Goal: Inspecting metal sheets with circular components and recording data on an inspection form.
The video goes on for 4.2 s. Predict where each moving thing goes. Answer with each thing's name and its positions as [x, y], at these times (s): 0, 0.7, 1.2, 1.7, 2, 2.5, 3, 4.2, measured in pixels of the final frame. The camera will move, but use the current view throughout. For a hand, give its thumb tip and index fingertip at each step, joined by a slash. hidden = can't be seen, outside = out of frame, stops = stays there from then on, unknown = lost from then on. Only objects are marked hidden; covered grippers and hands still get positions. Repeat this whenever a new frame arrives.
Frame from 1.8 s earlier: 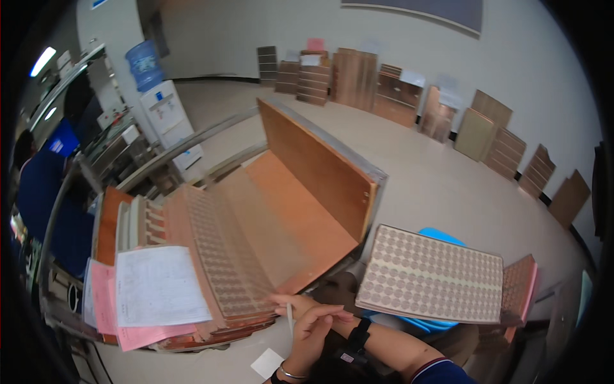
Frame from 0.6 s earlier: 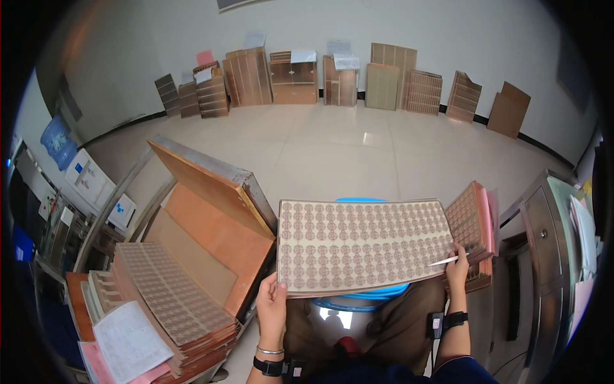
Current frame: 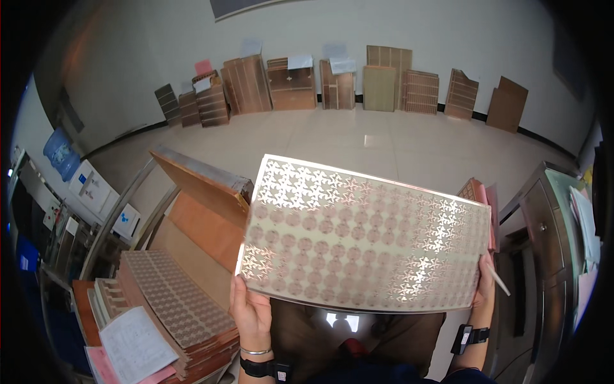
copper-patterned panel sheet: [369, 242] [276, 229] [287, 237] [360, 233] [362, 235] [351, 278] [348, 270] [297, 229]
white pen-like tool: [499, 280] [429, 292] [427, 293] [436, 288] [463, 289] [500, 286] [491, 290] [424, 302]
left hand: [242, 277]/[244, 260] [272, 308]/[267, 289] [252, 313]/[248, 292] [255, 308]/[270, 286] [272, 305]/[273, 289] [226, 305]/[232, 301] [200, 311]/[206, 300] [305, 309]/[298, 284]
right hand: [483, 254]/[476, 242] [398, 271]/[382, 263] [394, 274]/[378, 267] [412, 262]/[405, 245] [438, 261]/[429, 246] [481, 261]/[470, 252] [475, 264]/[472, 255] [399, 278]/[392, 258]

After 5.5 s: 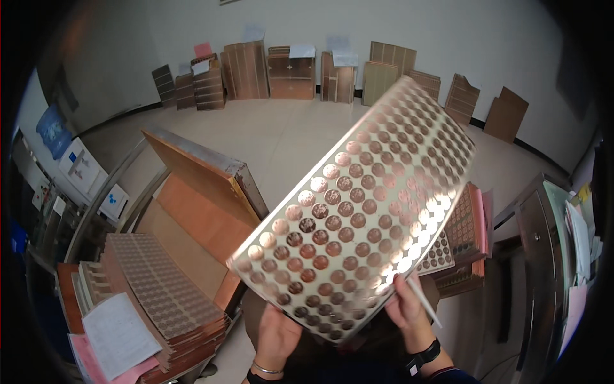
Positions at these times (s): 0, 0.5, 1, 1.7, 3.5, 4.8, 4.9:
copper-patterned panel sheet: [360, 211] [356, 256] [355, 276] [343, 293] [164, 286] stops
copper-patterned panel sheet: [438, 254] [438, 254] [438, 254] [438, 254] [438, 254] [372, 248] [372, 238]
white pen-like tool: [423, 301] [504, 288] [495, 289] hidden [331, 274] [478, 280] [474, 284]
left hand: [264, 304]/[277, 279] [239, 297]/[240, 289] [221, 297]/[225, 293] [192, 296]/[192, 283] [286, 326]/[297, 320] [247, 277]/[249, 258] [209, 268]/[231, 244]
right hand: [403, 277]/[398, 253] [493, 254]/[485, 240] [476, 261]/[465, 255] [485, 268]/[477, 260] [289, 273]/[285, 272] [468, 260]/[458, 253] [463, 263]/[454, 257]

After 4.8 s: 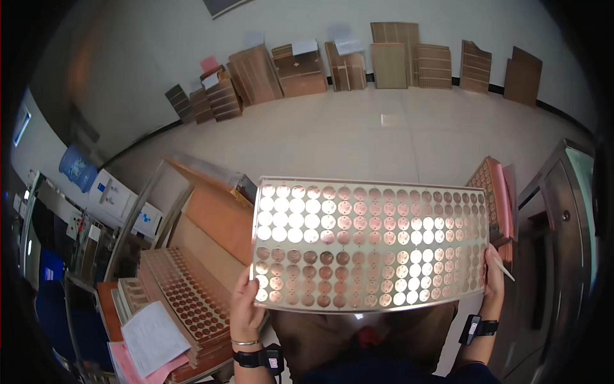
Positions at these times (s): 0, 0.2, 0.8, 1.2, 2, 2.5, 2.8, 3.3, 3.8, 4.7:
copper-patterned panel sheet: [372, 245] [366, 236] [277, 232] [284, 234] [376, 210] [364, 262] [368, 271] [370, 273] [365, 276] [352, 307]
white pen-like tool: [503, 268] [498, 274] [434, 285] [433, 282] [428, 293] [519, 275] [509, 275] [497, 274] hidden hidden
left hand: [255, 280]/[258, 262] [220, 273]/[239, 251] [268, 288]/[271, 271] [265, 287]/[267, 270] [304, 298]/[308, 282] [255, 295]/[259, 286] [248, 296]/[250, 288] [241, 295]/[245, 292] [251, 296]/[264, 284] [251, 302]/[247, 300]
right hand: [491, 246]/[481, 239] [485, 251]/[476, 244] [412, 262]/[396, 255] [409, 266]/[395, 265] [404, 275]/[402, 254] [504, 246]/[492, 238] [489, 251]/[477, 247] [478, 250]/[466, 245] [493, 246]/[486, 244] [509, 248]/[499, 231]

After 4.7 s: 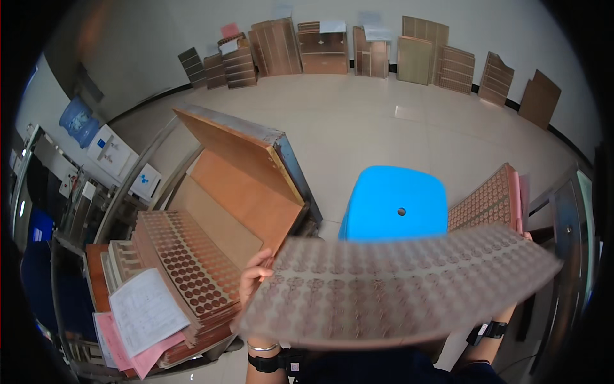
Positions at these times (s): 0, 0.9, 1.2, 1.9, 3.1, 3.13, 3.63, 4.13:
copper-patterned panel sheet: [393, 286] [315, 205] [304, 198] [361, 210] [392, 253] [393, 253] [405, 253] [413, 285]
white pen-like tool: hidden [471, 272] [438, 287] [458, 269] [526, 271] [523, 270] [517, 273] hidden
left hand: [276, 276]/[272, 273] [269, 261]/[292, 234] [309, 279]/[311, 260] [319, 299]/[317, 272] [256, 273]/[262, 265] [255, 273]/[261, 266] [245, 274]/[251, 268] [226, 281]/[231, 268]
right hand: [525, 247]/[518, 230] [450, 247]/[440, 237] [416, 269]/[406, 250] [433, 252]/[419, 244] [509, 245]/[498, 240] [507, 245]/[496, 241] [500, 245]/[488, 240] [519, 229]/[503, 223]

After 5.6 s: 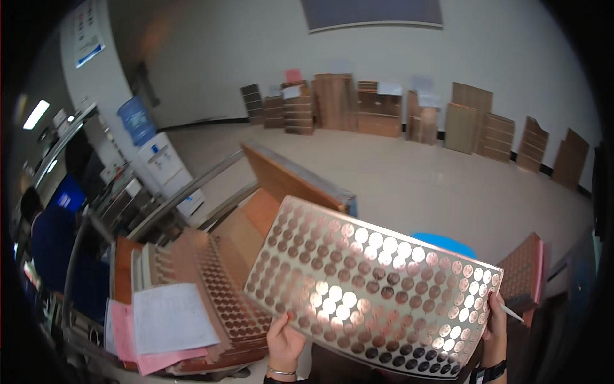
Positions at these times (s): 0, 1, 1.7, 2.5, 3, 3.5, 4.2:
copper-patterned panel sheet: [374, 288] [232, 283] stops
white pen-like tool: [511, 313] [348, 308] hidden hidden hidden hidden hidden
pink paper form: hidden hidden hidden hidden hidden [530, 343] [453, 261]
left hand: [286, 318]/[284, 297] [319, 349]/[326, 348] [407, 307]/[412, 304] [463, 329]/[465, 327] [471, 337]/[474, 336] [494, 326]/[495, 324] [424, 277]/[424, 267]
right hand: [492, 293]/[481, 282] [324, 301]/[314, 300] unknown

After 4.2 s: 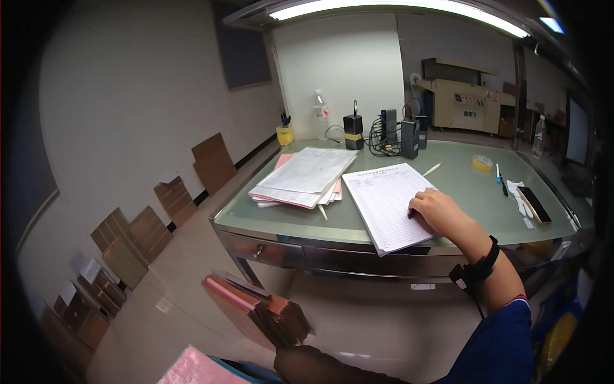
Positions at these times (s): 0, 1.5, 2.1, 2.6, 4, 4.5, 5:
pink paper form: [200, 371] outside outside stops
white inspection form: [393, 205] hidden outside outside outside stops
black pen: [412, 211] hidden [240, 350] [210, 352] outside stops

